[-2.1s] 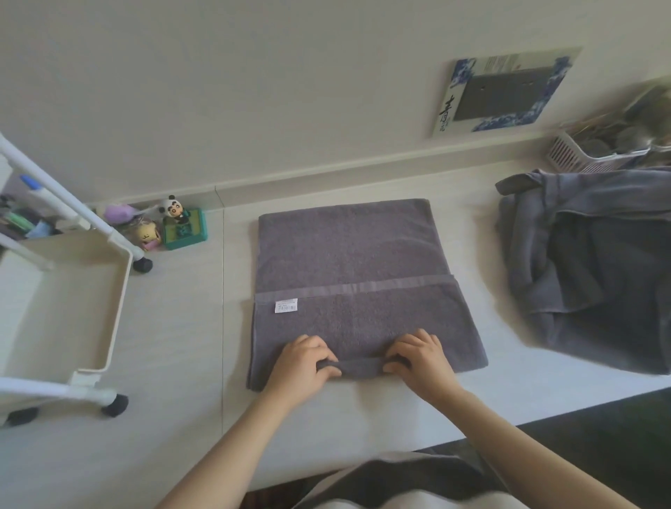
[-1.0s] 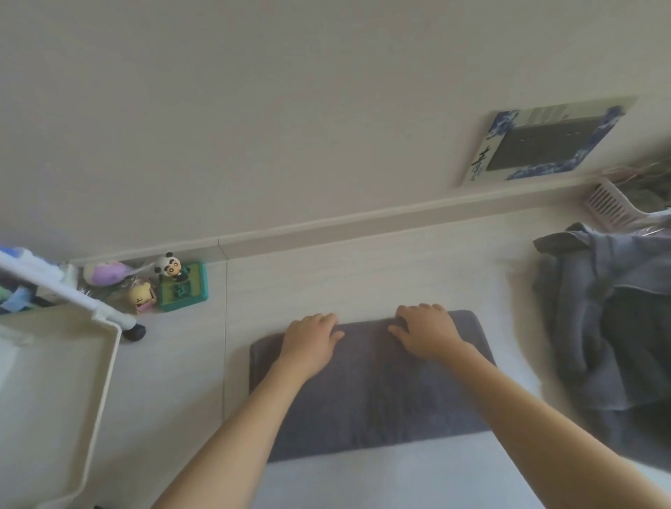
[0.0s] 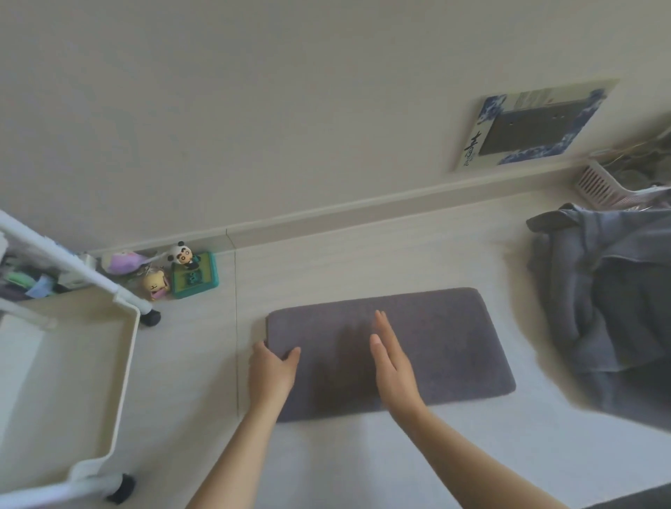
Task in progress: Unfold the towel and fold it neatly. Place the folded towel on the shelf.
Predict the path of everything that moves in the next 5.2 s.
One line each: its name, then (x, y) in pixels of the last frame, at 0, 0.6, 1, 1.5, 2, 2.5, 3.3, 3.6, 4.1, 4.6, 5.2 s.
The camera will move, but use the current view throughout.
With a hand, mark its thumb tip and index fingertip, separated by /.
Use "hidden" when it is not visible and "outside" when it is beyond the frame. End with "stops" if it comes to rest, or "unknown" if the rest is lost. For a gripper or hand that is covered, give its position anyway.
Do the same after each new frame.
gray towel: (383, 354) (404, 352) (439, 339) (446, 339) (442, 340) (444, 344) (363, 357) (239, 345) (109, 348) (76, 372) (85, 375)
left hand: (298, 348)/(271, 351) (365, 311)/(333, 301) (480, 297)/(454, 284) (496, 320)/(476, 301) (455, 328)/(430, 300) (453, 330)/(432, 298) (340, 362)/(342, 359) (196, 378)/(195, 358) (44, 388)/(49, 383) outside (43, 382)/outside
right hand: (372, 337)/(375, 311) (415, 322)/(405, 312) (501, 303)/(469, 322) (493, 316)/(485, 325) (491, 327)/(482, 314) (482, 328)/(481, 298) (388, 340)/(384, 332) (263, 331)/(259, 312) (108, 297)/(140, 316) (85, 329)/(88, 312) (97, 336)/(123, 335)

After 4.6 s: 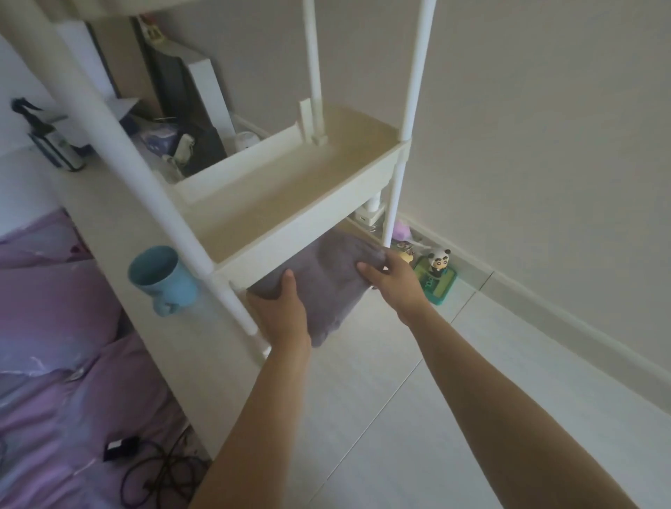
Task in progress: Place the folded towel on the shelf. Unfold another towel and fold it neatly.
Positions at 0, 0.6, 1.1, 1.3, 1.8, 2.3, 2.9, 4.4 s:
gray towel: (320, 278) (319, 282) (317, 278) (297, 276) stops
left hand: (284, 270)/(256, 280) (309, 272)/(278, 254) (328, 277)/(303, 256) (399, 314)/(389, 294) outside unknown
right hand: (356, 265)/(363, 252) (354, 273)/(363, 286) (386, 290)/(381, 301) (457, 340)/(444, 339) outside unknown

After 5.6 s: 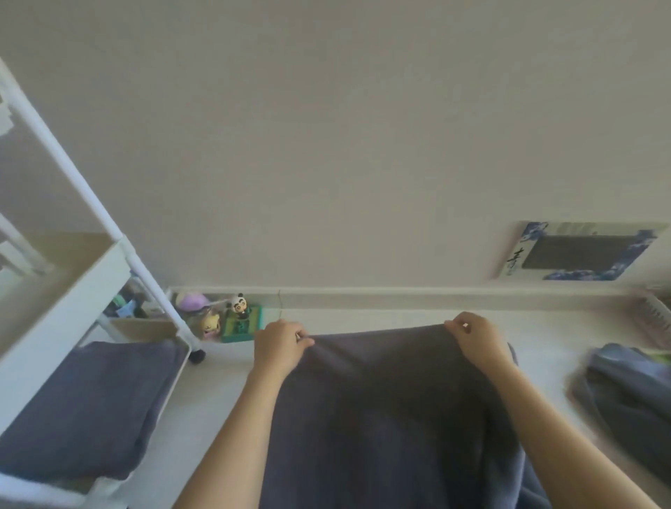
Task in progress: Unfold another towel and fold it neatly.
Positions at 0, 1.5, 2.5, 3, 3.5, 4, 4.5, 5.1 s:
gray towel: (393, 420) (374, 495) (403, 489) (417, 487) (393, 486) (384, 484) (354, 474) (366, 474)
left hand: (312, 336)/(305, 338) (287, 418)/(273, 390) (373, 457)/(351, 418) (419, 451)/(394, 417) (463, 452)/(428, 410) (429, 416)/(404, 386) (431, 404)/(418, 376) (408, 392)/(379, 385)
right hand: (448, 321)/(451, 330) (349, 432)/(355, 408) (528, 450)/(532, 422) (505, 462)/(498, 424) (595, 423)/(615, 417) (542, 413)/(555, 432) (486, 455)/(496, 435) (506, 457)/(508, 473)

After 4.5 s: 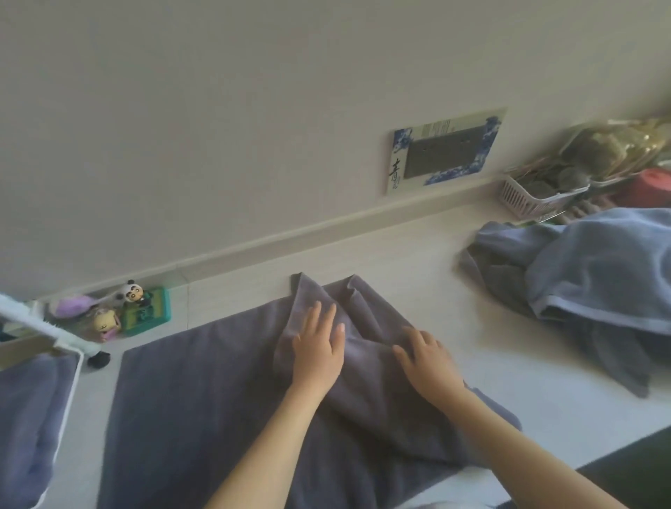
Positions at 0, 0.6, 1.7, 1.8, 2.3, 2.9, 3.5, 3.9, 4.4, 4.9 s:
gray towel: (304, 404) (317, 402) (294, 441) (296, 441) (403, 386) (578, 327) (559, 328) (610, 322) outside outside
left hand: (341, 321)/(329, 301) (326, 318)/(302, 321) (333, 371)/(345, 370) (341, 362)/(354, 367) (456, 281)/(436, 297) outside/(655, 261) (660, 283)/(646, 289) outside outside/(659, 160) outside
right hand: (395, 345)/(404, 328) (407, 341)/(411, 353) (350, 391)/(354, 396) (358, 379)/(357, 383) (557, 267)/(553, 269) outside outside/(666, 282) outside outside outside

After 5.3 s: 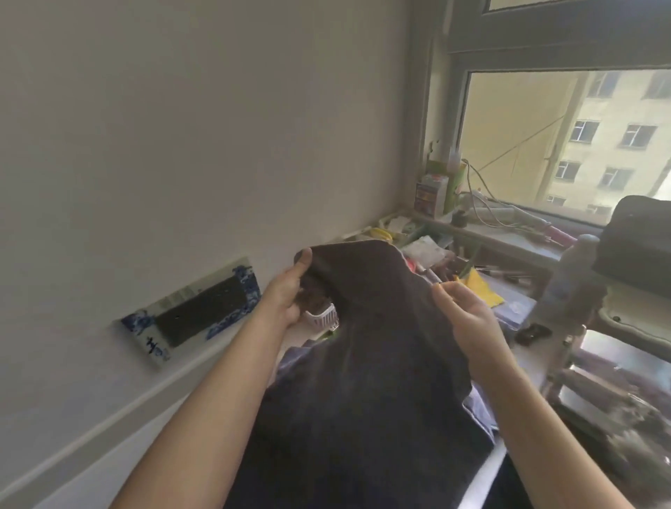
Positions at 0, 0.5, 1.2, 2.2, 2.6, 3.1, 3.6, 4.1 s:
gray towel: (362, 399) outside outside outside outside outside outside outside
left hand: (313, 251)/(319, 265) outside outside outside outside outside outside outside
right hand: (432, 285)/(427, 297) outside outside outside outside outside outside outside

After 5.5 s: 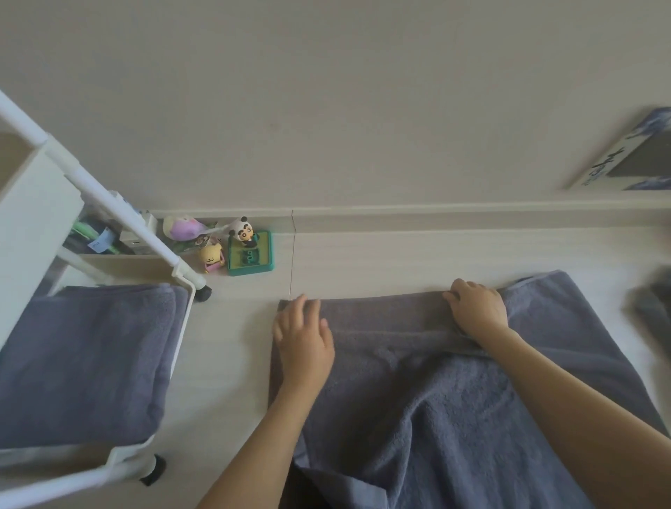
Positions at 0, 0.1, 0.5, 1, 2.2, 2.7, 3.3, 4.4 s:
gray towel: (461, 399) (462, 403) (436, 397) (446, 384) (485, 401) (492, 420) (474, 434) (462, 433)
left hand: (323, 320)/(317, 303) (354, 329)/(339, 299) (383, 289)/(376, 256) (443, 310)/(418, 272) (332, 391)/(310, 384) (324, 399)/(322, 405) (293, 428)/(288, 432) (281, 458)/(274, 412)
right hand: (449, 287)/(456, 293) (452, 287)/(462, 295) (473, 299)/(484, 298) (564, 318)/(585, 321) (500, 435)/(492, 417) (468, 485)/(473, 482) outside outside

